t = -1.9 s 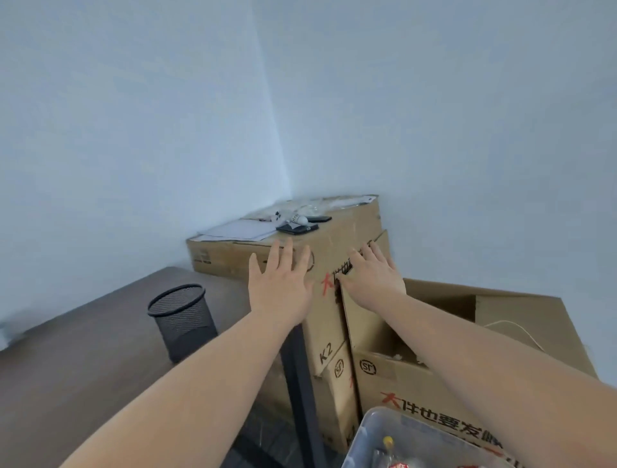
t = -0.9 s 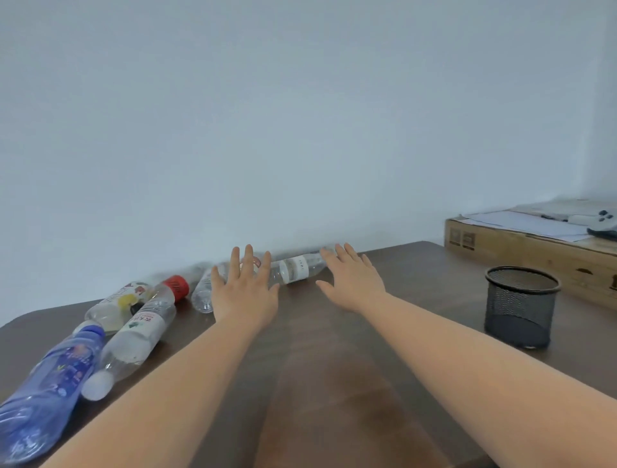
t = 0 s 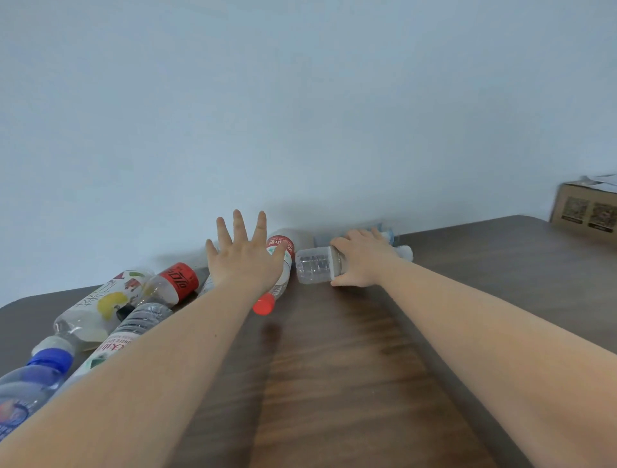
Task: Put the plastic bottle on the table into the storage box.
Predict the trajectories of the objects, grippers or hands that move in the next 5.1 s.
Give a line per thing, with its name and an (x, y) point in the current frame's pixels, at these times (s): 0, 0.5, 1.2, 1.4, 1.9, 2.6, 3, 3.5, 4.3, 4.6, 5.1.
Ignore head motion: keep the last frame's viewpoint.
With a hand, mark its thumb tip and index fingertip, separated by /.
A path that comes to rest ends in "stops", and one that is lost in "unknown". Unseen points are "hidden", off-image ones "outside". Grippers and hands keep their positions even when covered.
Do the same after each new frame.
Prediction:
clear square bottle with white label: (347, 262) (367, 228) (392, 215) (406, 220) (419, 209) outside hidden hidden hidden hidden hidden
small flat bottle with blue-white label and grey cap: (383, 234) (383, 234) (383, 234) (383, 234) (362, 232) (590, 134) hidden hidden outside outside outside
water bottle with red cap and red-white label: (277, 269) (280, 249) (297, 261) stops
left hand: (280, 240)/(259, 207) (327, 279)/(288, 228) (365, 271)/(327, 212) (387, 279)/(361, 226) (358, 253)/(334, 233) (592, 183)/(510, 140) outside unknown
right hand: (330, 279)/(332, 243) (351, 241)/(377, 218) (375, 229)/(406, 207) (390, 233)/(419, 212) (399, 220)/(430, 199) outside unknown

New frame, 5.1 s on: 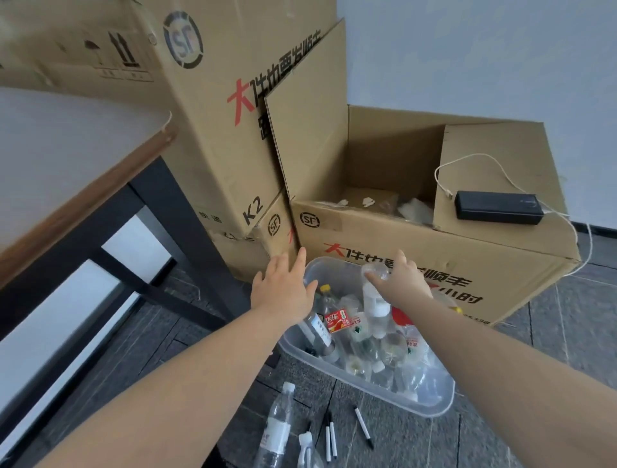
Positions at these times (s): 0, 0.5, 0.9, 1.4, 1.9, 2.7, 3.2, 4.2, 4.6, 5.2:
clear square bottle with white label: (377, 304) (357, 299) stops
water bottle with red cap and red-white label: hidden hidden hidden hidden hidden hidden hidden hidden outside (440, 164)
left hand: (315, 275)/(300, 241) (337, 171)/(321, 113) outside unknown
right hand: (367, 268)/(398, 250) (353, 173)/(376, 124) outside unknown

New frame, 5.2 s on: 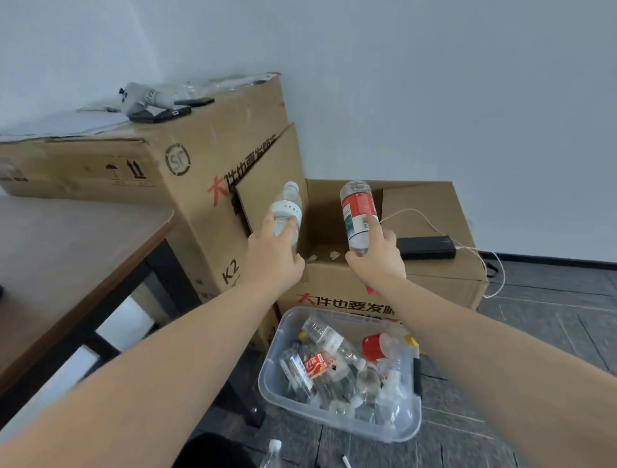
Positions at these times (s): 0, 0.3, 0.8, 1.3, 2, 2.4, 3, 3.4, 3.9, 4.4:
water bottle with red cap and red-white label: (361, 225) (354, 278) (350, 336) (348, 343) stops
clear ribbed bottle with white label and cap: (285, 220) (293, 273) (299, 316) (318, 331) (337, 375) stops
left hand: (297, 251)/(292, 214) (304, 298)/(299, 265) (311, 339)/(307, 308) (342, 344)/(321, 314) (323, 338)/(309, 310) (298, 270)/(285, 235) outside unknown
right hand: (352, 251)/(372, 215) (348, 301)/(361, 268) (351, 335)/(361, 306) (359, 329)/(368, 300) (343, 316)/(347, 288) (313, 260)/(313, 224) outside unknown

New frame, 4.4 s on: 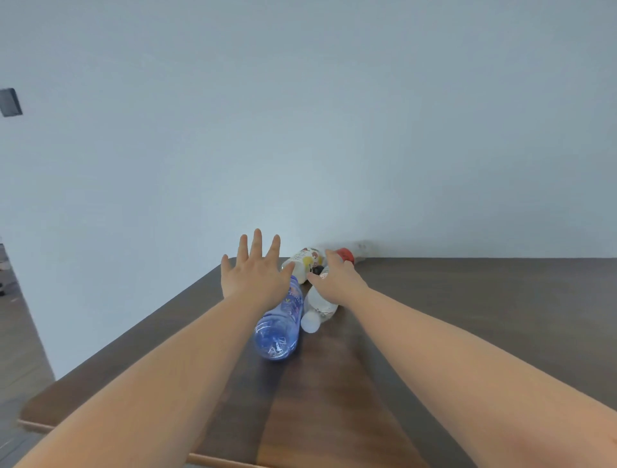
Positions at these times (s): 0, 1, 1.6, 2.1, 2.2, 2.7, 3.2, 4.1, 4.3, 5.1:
blue drink bottle: (281, 323) (285, 326) (389, 230) outside outside hidden hidden outside outside outside
water bottle with white cap and green mountain logo: (321, 301) (357, 250) (514, 228) outside outside hidden hidden hidden hidden hidden
left hand: (290, 258)/(275, 230) (296, 326)/(293, 279) (398, 250)/(390, 190) outside outside unknown
right hand: (309, 272)/(329, 249) (344, 247)/(369, 215) (488, 229)/(523, 187) outside outside unknown

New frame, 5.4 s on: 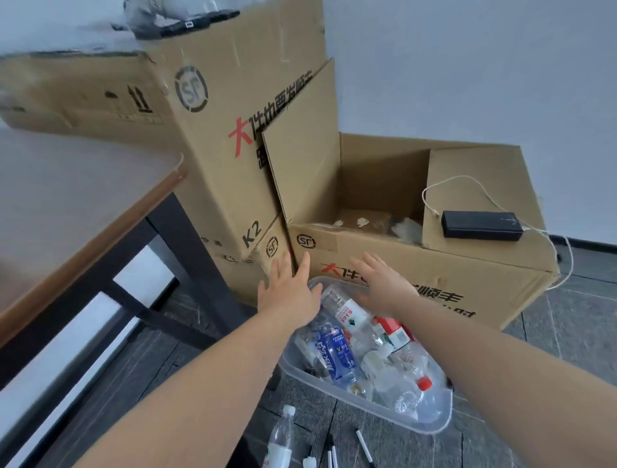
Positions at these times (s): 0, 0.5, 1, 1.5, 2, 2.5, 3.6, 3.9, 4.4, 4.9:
left hand: (319, 280)/(304, 246) (242, 153)/(219, 73) unknown
right hand: (354, 289)/(349, 251) (299, 167)/(287, 96) unknown

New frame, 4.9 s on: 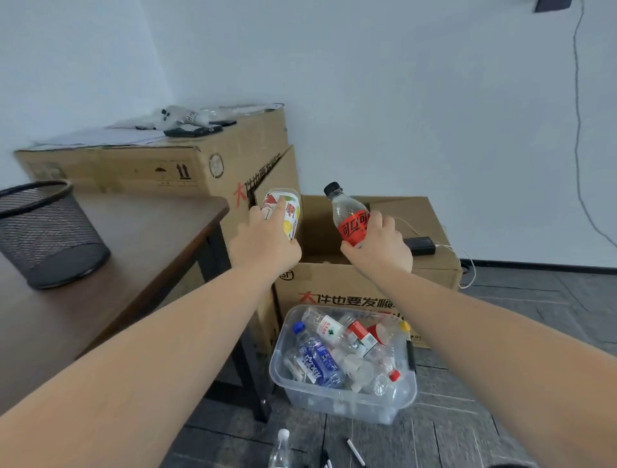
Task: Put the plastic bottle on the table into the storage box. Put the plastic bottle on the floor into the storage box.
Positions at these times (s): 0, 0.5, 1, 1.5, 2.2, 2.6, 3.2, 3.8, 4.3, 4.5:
cola bottle with red label and black cap: (356, 227) (374, 290) (375, 318) (377, 319) stops
bottle with lemon-print label: (280, 219) (316, 278) (310, 309) (297, 330) (294, 338) (292, 344) (290, 359) stops
left hand: (295, 238)/(279, 192) (329, 290)/(315, 261) (323, 319)/(309, 294) (311, 337)/(293, 315) (307, 341)/(284, 325) (307, 340)/(290, 322) (296, 353)/(281, 331) (278, 418)/(261, 395) (277, 446)/(261, 425) (276, 453)/(262, 431)
right hand: (345, 240)/(372, 215) (364, 296)/(383, 281) (364, 319)/(385, 312) (355, 313)/(365, 295) (331, 315)/(335, 296) (331, 316)/(335, 296) (317, 326)/(316, 305) (284, 413)/(276, 385) outside/(303, 446) outside

